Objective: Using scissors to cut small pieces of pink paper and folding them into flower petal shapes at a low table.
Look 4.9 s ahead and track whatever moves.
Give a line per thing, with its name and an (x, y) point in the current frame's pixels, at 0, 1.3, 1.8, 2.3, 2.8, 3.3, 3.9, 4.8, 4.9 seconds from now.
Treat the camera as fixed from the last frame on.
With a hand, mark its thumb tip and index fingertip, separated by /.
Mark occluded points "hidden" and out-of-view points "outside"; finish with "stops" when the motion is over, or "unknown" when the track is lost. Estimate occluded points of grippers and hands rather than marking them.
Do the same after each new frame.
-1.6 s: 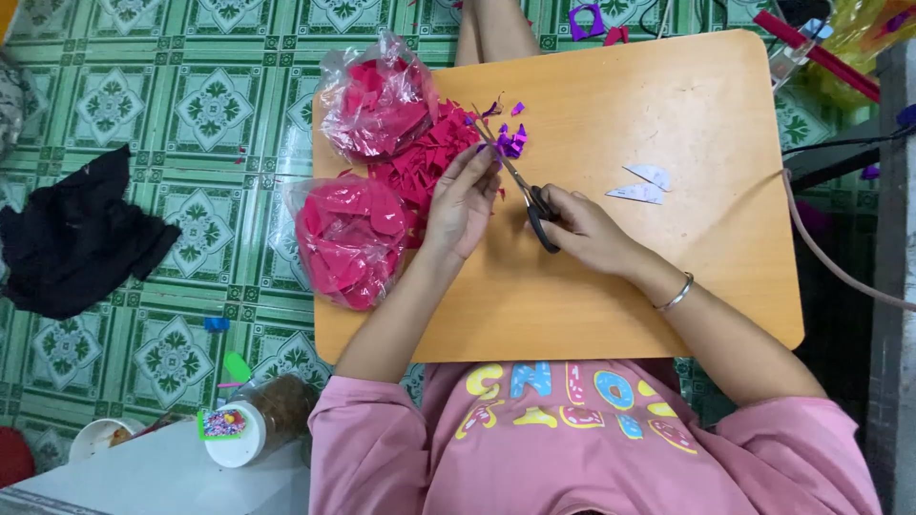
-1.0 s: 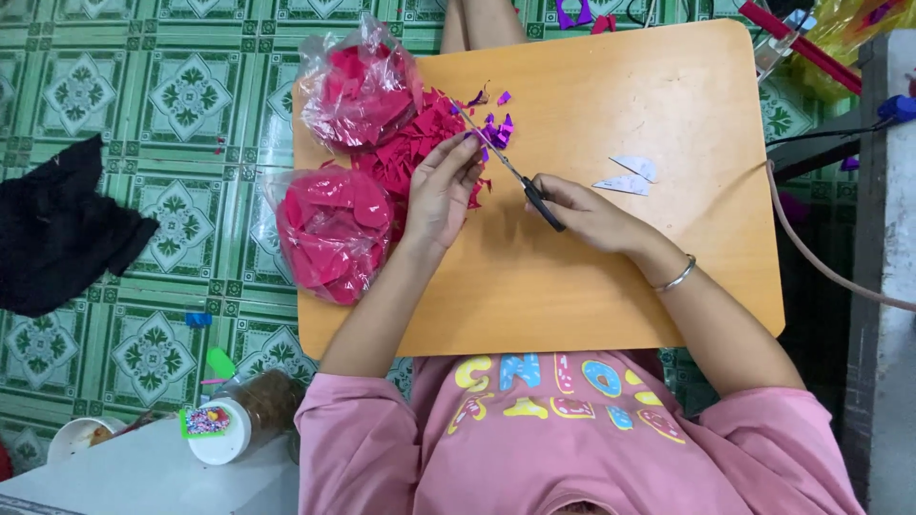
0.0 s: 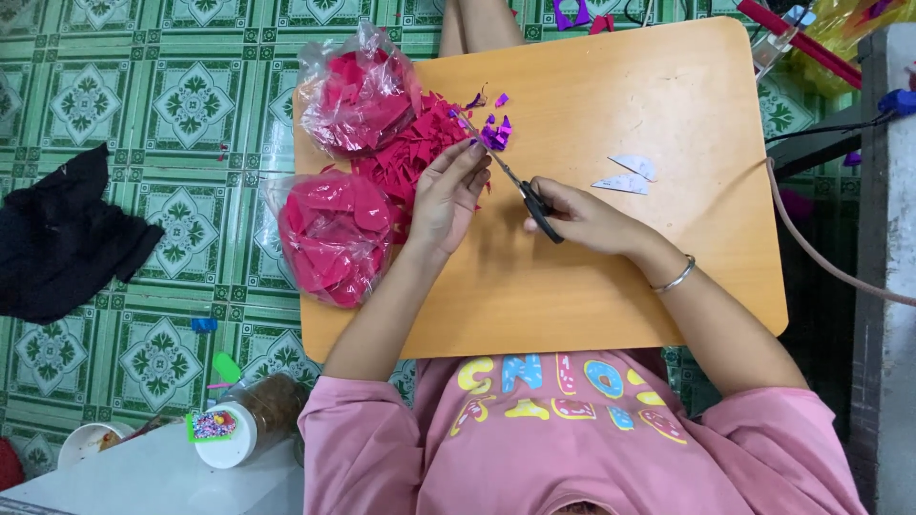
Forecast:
black-handled scissors: (518, 182) (520, 177) (520, 178) (518, 180) (530, 165) (533, 155) (530, 159) (525, 166) (525, 165)
small purple foil piece: (477, 142) (478, 140) (477, 140) (477, 146) (434, 148) (394, 184) stops
left hand: (473, 152)/(474, 141) (468, 149)/(472, 143) (474, 151)/(476, 144) (477, 155)/(478, 149) (452, 144)/(445, 144) (408, 136)/(399, 148) (438, 182)/(427, 181) (431, 173)/(434, 169) (417, 175)/(430, 166)
right hand: (528, 224)/(536, 219) (540, 206)/(546, 219) (541, 209)/(547, 221) (536, 211)/(547, 221) (541, 196)/(547, 210) (547, 177)/(553, 201) (542, 181)/(548, 206) (537, 192)/(549, 216) (537, 193)/(550, 216)

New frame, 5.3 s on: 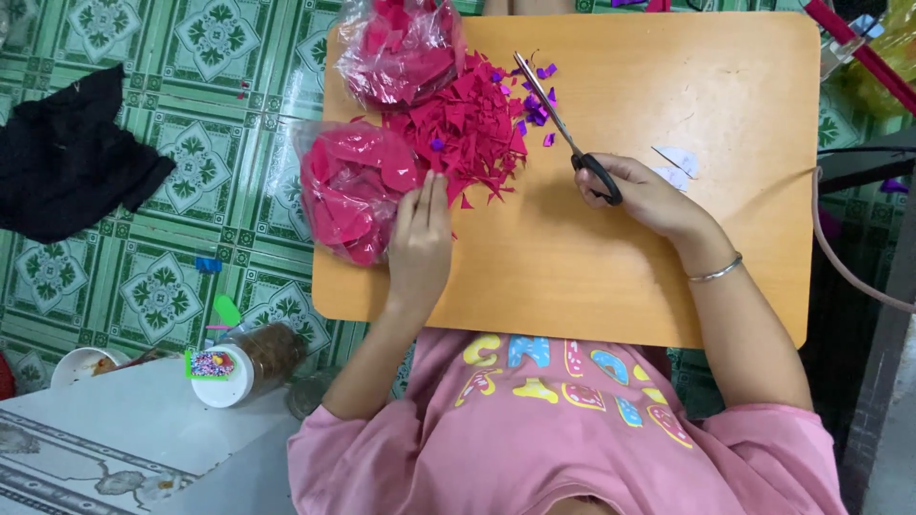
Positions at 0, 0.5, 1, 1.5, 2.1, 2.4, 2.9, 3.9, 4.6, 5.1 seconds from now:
black-handled scissors: (571, 143) (568, 141) (565, 140) (574, 135) (572, 147) (562, 149) (591, 140) (561, 147) (558, 149) (580, 156)
small pink paper piece: hidden (464, 202) (466, 200) (427, 170) (490, 86) (520, 94) (519, 82) (536, 104) (525, 109) (541, 120)
left hand: (435, 200)/(444, 183) (465, 232)/(459, 215) (453, 220)/(450, 206) (434, 185)/(442, 168) (470, 110)/(477, 80) (500, 126)/(501, 104) (505, 113)/(509, 100) (535, 130)/(524, 109) (522, 128)/(520, 118) (538, 141)/(536, 131)
right hand: (579, 171)/(585, 200) (576, 170)/(585, 196) (576, 175)/(579, 192) (579, 167)/(584, 194) (597, 188)/(599, 195) (588, 189)/(593, 187) (587, 193)/(599, 177) (555, 182)/(564, 202) (564, 181)/(570, 204) (599, 189)/(600, 211)

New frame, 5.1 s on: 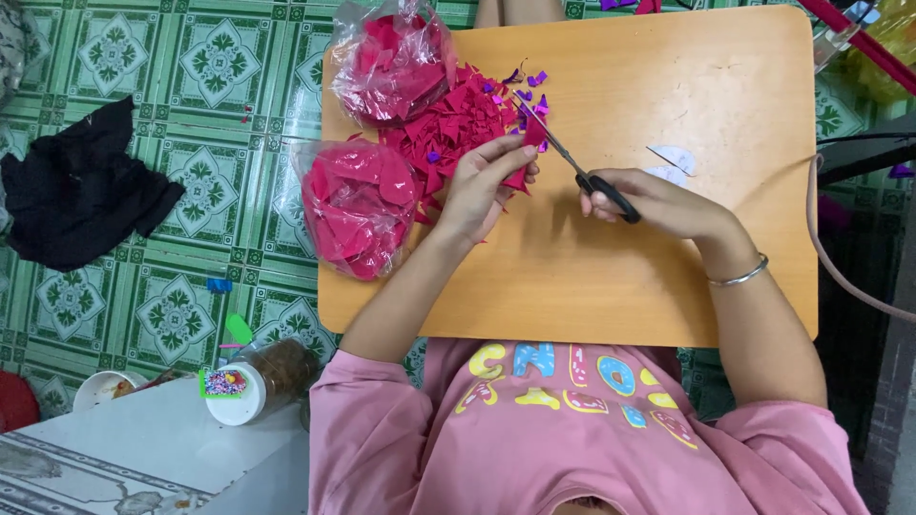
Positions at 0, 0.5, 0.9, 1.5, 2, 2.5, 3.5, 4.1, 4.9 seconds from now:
small pink paper piece: (534, 132) (541, 141) (539, 143) (544, 150) (540, 155) (527, 133) (535, 147) (543, 153) (529, 152)
left hand: (531, 152)/(529, 142) (537, 163)/(536, 151) (534, 165)/(534, 151) (537, 169)/(535, 155) (532, 173)/(534, 160) (522, 153)/(520, 139) (533, 162)/(529, 151) (540, 167)/(536, 155) (527, 154)/(495, 151)
right hand: (594, 196)/(598, 217) (616, 201)/(619, 215) (615, 199)/(624, 215) (610, 205)/(612, 212) (606, 203)/(617, 217) (608, 197)/(611, 208) (610, 200)/(616, 216) (607, 204)/(616, 220) (608, 211)/(618, 224)

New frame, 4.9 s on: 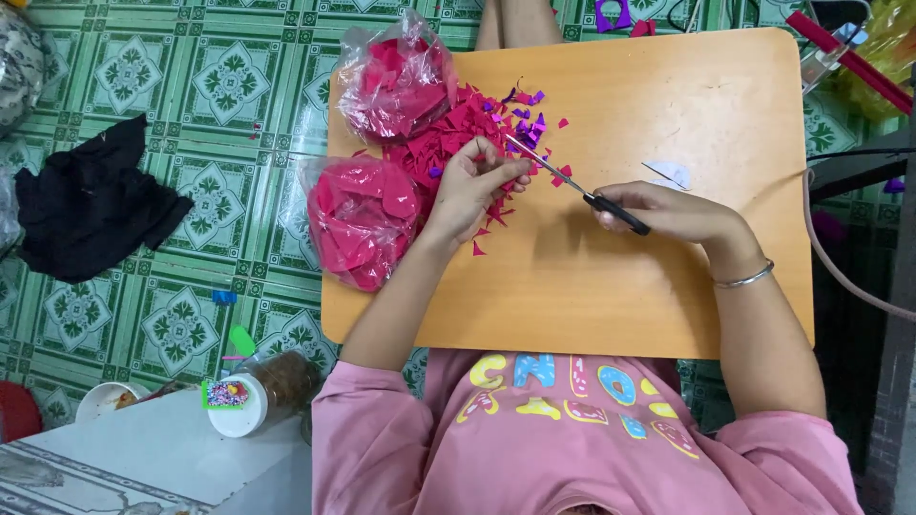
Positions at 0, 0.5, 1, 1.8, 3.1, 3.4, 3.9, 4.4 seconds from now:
small pink paper piece: (527, 163) (532, 161) (526, 148) (525, 151) (531, 158) (531, 158) (530, 157) (521, 146)
left hand: (525, 165)/(494, 163) (530, 166)/(506, 163) (517, 147)/(526, 144) (518, 159)/(517, 149) (525, 158)/(525, 147) (525, 159)/(525, 149) (521, 161)/(523, 150) (510, 150)/(509, 141)
right hand: (604, 219)/(614, 232) (603, 212)/(608, 228) (595, 199)/(603, 215) (595, 194)/(610, 217) (596, 211)/(600, 223) (593, 213)/(598, 225) (598, 207)/(608, 226) (599, 209)/(608, 223)

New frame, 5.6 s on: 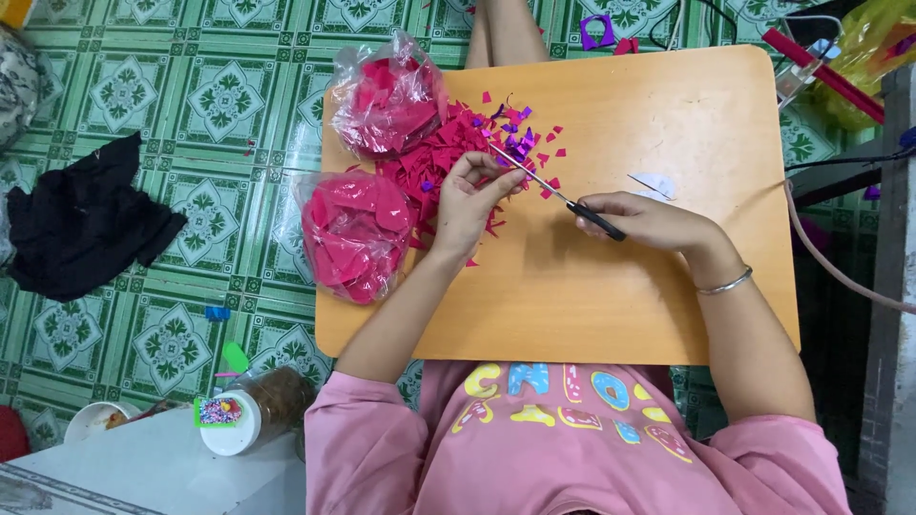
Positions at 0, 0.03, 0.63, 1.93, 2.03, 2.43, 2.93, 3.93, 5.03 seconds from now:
black-handled scissors: (561, 196) (561, 196) (562, 196) (708, 97) (712, 97) (706, 99) (701, 93) (702, 90) (734, 104)
pile of pink and purple paper scraps: (447, 153) (447, 153) (447, 153) (467, 166) (466, 166) (448, 168) (434, 172) (451, 169) (463, 164)
left hand: (518, 174)/(496, 167) (518, 174)/(496, 166) (514, 172)/(493, 160) (610, 205)/(603, 146) (611, 170)/(595, 111) (560, 126)/(531, 86) (527, 134)/(506, 98) (590, 205)/(561, 145) (585, 224)/(610, 196)
right hand: (588, 223)/(593, 239) (588, 222)/(593, 238) (584, 218)/(595, 239) (708, 103)/(683, 130) (713, 109)/(687, 133) (708, 108)/(680, 132) (700, 105)/(674, 134) (684, 106)/(660, 137) (737, 142)/(757, 119)

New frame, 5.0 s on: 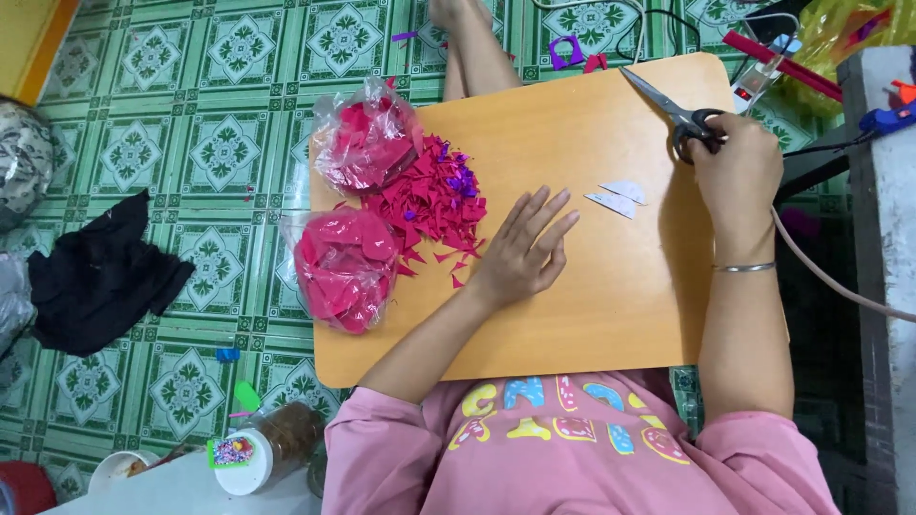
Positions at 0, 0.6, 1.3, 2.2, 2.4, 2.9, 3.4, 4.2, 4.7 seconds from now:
pile of pink and purple paper scraps: (435, 197) (435, 197) (435, 197) (412, 191) (424, 193) stops
white paper petal template: (625, 189) (625, 187) (606, 189) (606, 189) (606, 189) (606, 189) (606, 189) (619, 186) (596, 183)
white paper petal template: (614, 203) (614, 203) (614, 203) (614, 203) (614, 203) (614, 203) (614, 203) (608, 192) (592, 189)
left hand: (557, 239)/(571, 213) (542, 221)/(548, 186) (518, 191)/(527, 167) (455, 175)/(465, 147) (483, 182)/(487, 149) (511, 193)/(515, 168) (514, 197)/(513, 171) (519, 197)/(514, 172) (520, 201)/(518, 180)
right hand: (697, 146)/(713, 123) (620, 213)/(641, 158) (584, 161)/(590, 145) (642, 128)/(639, 127) (645, 132)/(642, 131) (641, 133)/(641, 131) (680, 127)/(698, 115) (623, 204)/(631, 179) (600, 201)/(605, 181)

